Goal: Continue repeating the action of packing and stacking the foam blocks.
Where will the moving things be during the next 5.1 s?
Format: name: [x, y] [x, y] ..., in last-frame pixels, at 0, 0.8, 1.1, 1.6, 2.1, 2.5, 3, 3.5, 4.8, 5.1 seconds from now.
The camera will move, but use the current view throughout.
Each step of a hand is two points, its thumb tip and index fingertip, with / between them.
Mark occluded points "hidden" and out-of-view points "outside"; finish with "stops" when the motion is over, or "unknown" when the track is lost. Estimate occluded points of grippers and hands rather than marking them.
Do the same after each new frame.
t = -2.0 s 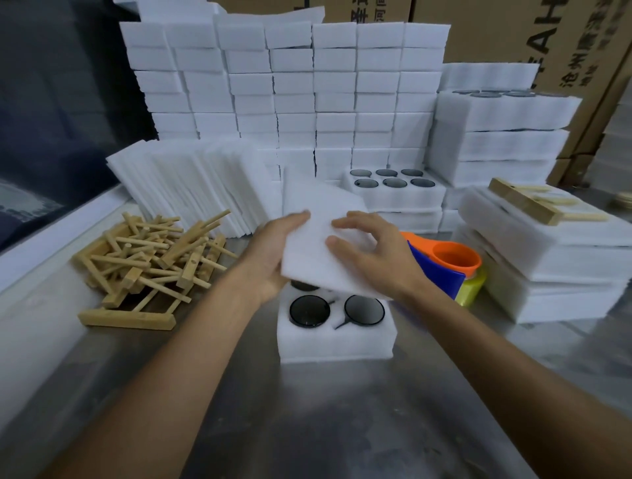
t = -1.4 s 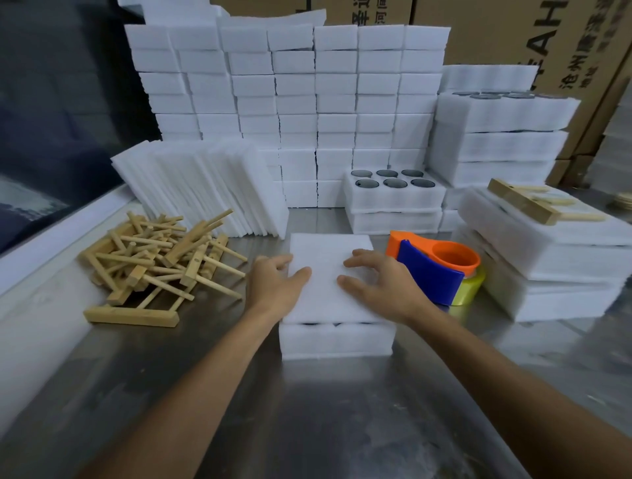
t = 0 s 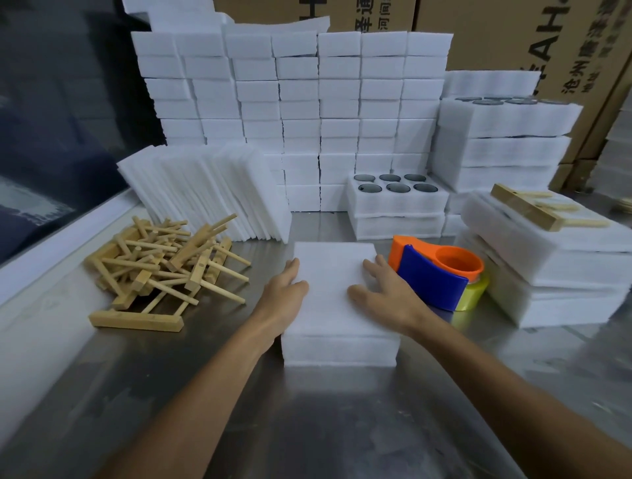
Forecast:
thin white foam sheet: [336, 287] [331, 272] [332, 273] [332, 273] [338, 273] stops
wooden three-peg rack: [195, 244] [194, 241] [193, 240] [251, 210] [320, 218] [294, 218] [317, 259] stops
left hand: [302, 281]/[295, 256] [250, 236]/[230, 196] [200, 251]/[193, 254] [245, 214]/[241, 214] [309, 259]/[323, 259] [300, 259]/[312, 258] [327, 278]/[313, 263] [329, 287]/[309, 254] [327, 287]/[322, 258] [323, 271]/[320, 265]
right hand: [356, 286]/[363, 272] [343, 271]/[357, 247] [345, 271]/[357, 247] [347, 274]/[356, 252] [329, 240]/[325, 246] [336, 247]/[325, 249] [347, 274]/[345, 276] [351, 279]/[350, 279] [355, 276]/[354, 272] [411, 269]/[438, 262]

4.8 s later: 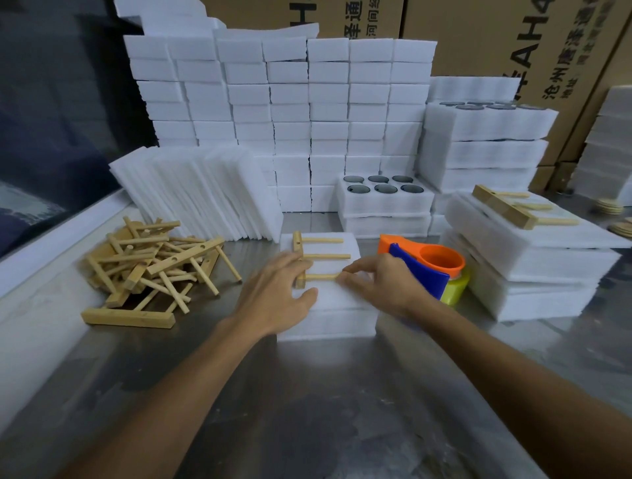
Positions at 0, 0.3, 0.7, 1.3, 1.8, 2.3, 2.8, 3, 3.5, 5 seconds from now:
blue and orange tape dispenser: [425, 267] [412, 267] [405, 241] [370, 237] [368, 240] [380, 232] [368, 222] [355, 226] [346, 234] [346, 235]
left hand: [314, 282]/[310, 255] [311, 267]/[308, 262] [320, 259]/[303, 231] [316, 210]/[326, 213] [308, 232]/[313, 227] [291, 222]/[299, 217] [238, 217]/[246, 213] [235, 227]/[243, 225] [237, 253]/[244, 250] [285, 241]/[284, 253]
right hand: [341, 272]/[341, 269] [396, 265]/[422, 259] [415, 232]/[418, 220] [386, 227]/[373, 213] [360, 217]/[366, 221] [360, 219]/[369, 202] [339, 201]/[354, 194] [323, 212]/[343, 206] [312, 225]/[334, 214] [312, 224]/[335, 216]

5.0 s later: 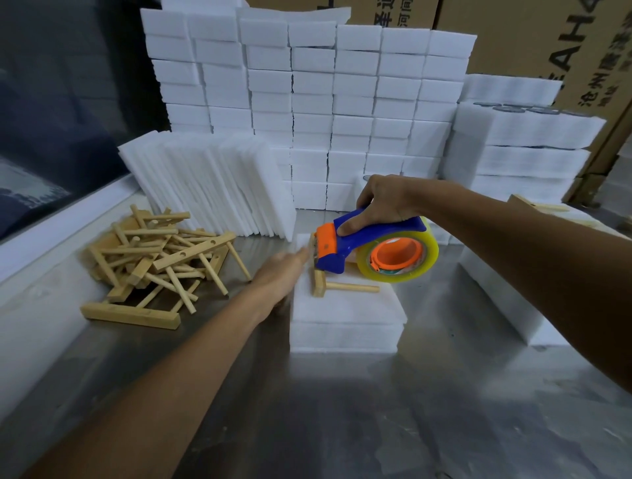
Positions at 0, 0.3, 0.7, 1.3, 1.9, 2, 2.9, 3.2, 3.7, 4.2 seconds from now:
wooden three-peg rack: [323, 275] [323, 275] [325, 276] [334, 263] stops
blue and orange tape dispenser: [376, 244] [377, 246] [378, 245] [465, 238] [454, 260] [450, 262] [430, 271] [433, 277] [437, 280] [452, 227]
left hand: [303, 243]/[299, 255] [325, 269]/[322, 237] [341, 281]/[323, 239] [338, 287]/[331, 244] stops
right hand: [334, 227]/[359, 219] [335, 229]/[360, 220] [337, 230]/[362, 227] [432, 215]/[447, 221] [409, 254]/[440, 247] [404, 256]/[434, 247] [390, 277]/[399, 258] [386, 276]/[410, 250] [393, 270]/[419, 245] [423, 209]/[450, 199]

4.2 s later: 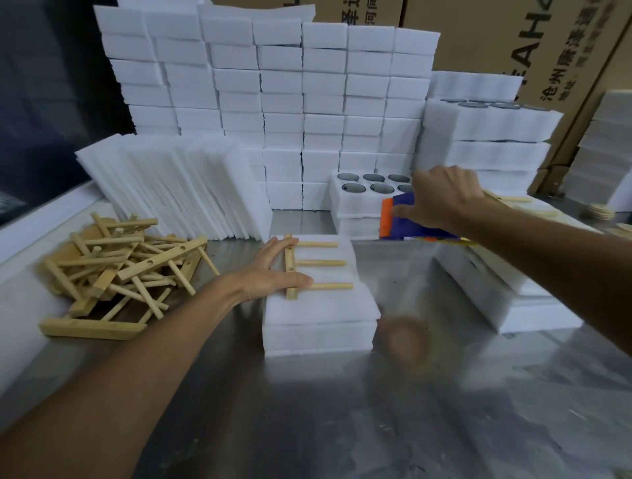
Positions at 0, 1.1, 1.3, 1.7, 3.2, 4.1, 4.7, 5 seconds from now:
thin white foam sheet: [319, 277] [318, 276] [319, 276] [323, 271] [529, 162] [561, 181] stops
white foam block holding cups: [319, 332] [319, 329] [319, 330] [321, 325] [524, 204] [553, 216] [549, 216] [546, 206]
wooden three-peg rack: [301, 264] [302, 262] [303, 262] [312, 256] [512, 144] [553, 163] stops
blue and orange tape dispenser: [425, 221] [421, 267] stops
left hand: [314, 286]/[303, 240] [282, 258]/[278, 267] [280, 258]/[294, 269] [298, 263]/[284, 255] [529, 159]/[498, 176] [604, 173]/[505, 178] [591, 192]/[513, 191] [542, 207]/[496, 208]
right hand: [394, 205]/[419, 194] [349, 270]/[335, 271] [349, 273]/[339, 270] [357, 274]/[346, 270] [626, 156]/[622, 178] outside/[624, 215] outside/[626, 213] outside

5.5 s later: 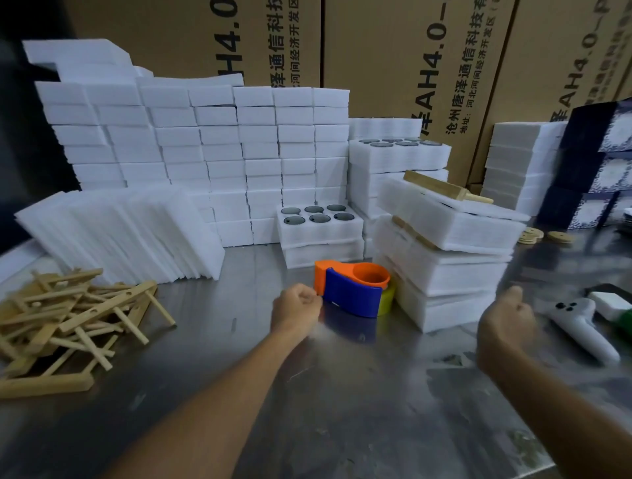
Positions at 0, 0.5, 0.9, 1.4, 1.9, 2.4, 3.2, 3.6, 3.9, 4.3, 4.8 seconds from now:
white foam block holding cups: [319, 222] [319, 222] [319, 222] [313, 222] [287, 219] [261, 254] [259, 322] [259, 324] [258, 327] stops
left hand: [315, 298]/[318, 298] [265, 305]/[262, 301] [289, 240]/[271, 229] [297, 230]/[280, 229] [276, 211]/[250, 219] [258, 251]/[239, 245] [236, 319]/[244, 300] [235, 320]/[243, 289] [235, 322]/[245, 296] [202, 248]/[189, 223] [180, 223]/[169, 215]
right hand: [523, 292]/[498, 303] [361, 269]/[357, 285] [333, 218]/[346, 211] [333, 215]/[355, 220] [314, 212]/[325, 221] [300, 243]/[314, 251] [292, 306]/[296, 287] [299, 307]/[293, 286] [301, 306]/[297, 289] [310, 288]/[308, 282] [308, 276]/[304, 278]

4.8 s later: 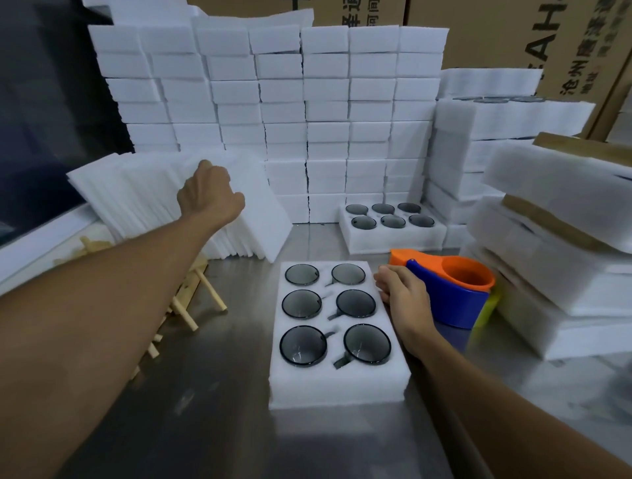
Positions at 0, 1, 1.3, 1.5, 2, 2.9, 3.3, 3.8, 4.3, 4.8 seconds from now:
thin white foam sheet: [257, 202] [298, 190] [339, 233] [350, 248] [339, 303] [334, 312] stops
wooden three-peg rack: [190, 281] [190, 281] [190, 281] [190, 281] [190, 281] [190, 281] [190, 281] [190, 281] [190, 281] [162, 283]
left hand: [234, 193]/[222, 183] [241, 146]/[248, 138] [258, 144]/[268, 134] [281, 185]/[265, 174] [300, 296]/[304, 288] [291, 300]/[279, 296] [289, 300]/[297, 293] [296, 299]/[283, 270] [252, 272]/[255, 273] [170, 292]/[171, 280]
right hand: [383, 269]/[376, 269] [383, 267]/[383, 257] [389, 217]/[393, 205] [384, 233]/[396, 218] [359, 286]/[380, 263] [353, 295]/[366, 276] [355, 296]/[365, 270] [361, 299]/[370, 271] [365, 299]/[371, 272] [365, 300]/[353, 274]

